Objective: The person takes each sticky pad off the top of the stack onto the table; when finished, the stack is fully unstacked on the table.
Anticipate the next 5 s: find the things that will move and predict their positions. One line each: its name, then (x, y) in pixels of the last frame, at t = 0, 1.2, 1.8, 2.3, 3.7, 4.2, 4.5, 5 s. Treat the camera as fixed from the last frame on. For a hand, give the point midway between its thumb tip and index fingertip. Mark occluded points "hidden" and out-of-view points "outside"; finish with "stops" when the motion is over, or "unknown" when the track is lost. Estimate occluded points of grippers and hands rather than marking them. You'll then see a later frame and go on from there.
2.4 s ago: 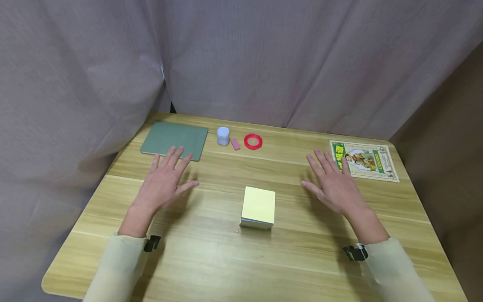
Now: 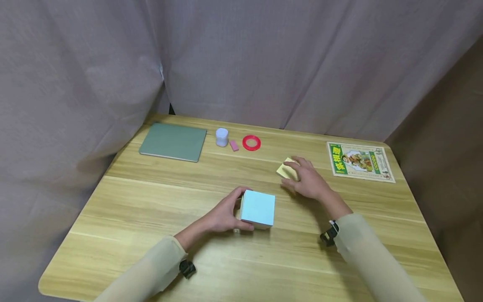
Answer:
blue sticky pad: (258, 207) (258, 207) (304, 180) (322, 189) stops
yellow sticky pad: hidden hidden (257, 208) (257, 208) (256, 207) (259, 207) (266, 189) (262, 163)
right hand: (290, 172) (260, 209) (306, 183) (324, 190) (260, 209) (263, 209) (270, 192) (267, 165)

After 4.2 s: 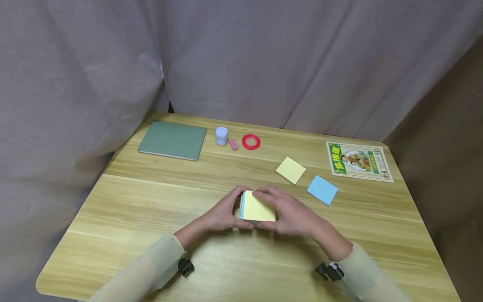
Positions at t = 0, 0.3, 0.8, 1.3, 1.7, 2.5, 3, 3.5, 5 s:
yellow sticky pad: (260, 206) (266, 188) (262, 162) stops
blue sticky pad: (243, 206) (243, 206) (243, 206) (243, 206) (243, 206) (257, 208) (286, 199) (351, 206) (352, 208)
right hand: (263, 208) (270, 191) (267, 164) (263, 166) (264, 167) (256, 210) (287, 200) (351, 205) (263, 214)

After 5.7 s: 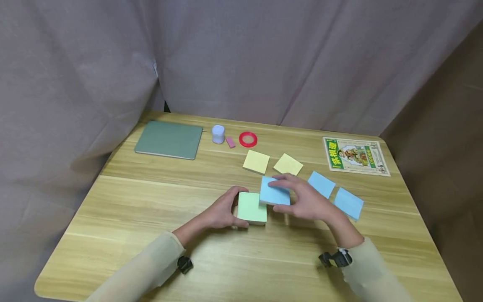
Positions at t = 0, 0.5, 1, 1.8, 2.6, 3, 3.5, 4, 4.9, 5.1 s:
blue sticky pad: (275, 191) (306, 151) stops
green sticky pad: (252, 207) (252, 207) (252, 207) (252, 207) (268, 208) (326, 221) (334, 226) (341, 225) stops
yellow sticky pad: hidden hidden hidden hidden (251, 207) (251, 207) (251, 207) (251, 207) (260, 209) (282, 206)
right hand: (279, 194) (310, 152) (310, 153) (266, 183) (272, 209) (326, 222) (334, 228) (290, 208) (263, 212) (283, 208)

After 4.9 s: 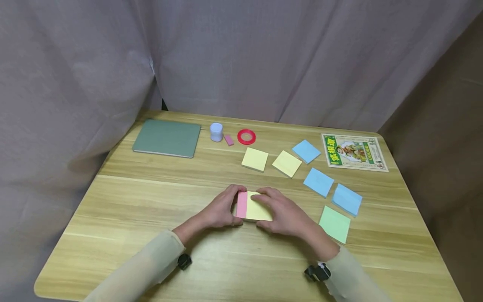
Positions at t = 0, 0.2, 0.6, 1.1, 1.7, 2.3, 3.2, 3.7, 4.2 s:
yellow sticky pad: (260, 206) (281, 203) (300, 204) (301, 204) (307, 202) stops
pink sticky pad: (242, 205) (242, 205) (242, 205) (242, 205) (251, 206) (271, 190) (270, 184) stops
pink sticky pad: hidden hidden hidden hidden hidden (250, 207) (250, 207) (249, 206) (261, 205)
right hand: (263, 210) (282, 206) (302, 206) (298, 203) (255, 211) (274, 193) (270, 186) (254, 212) (265, 210)

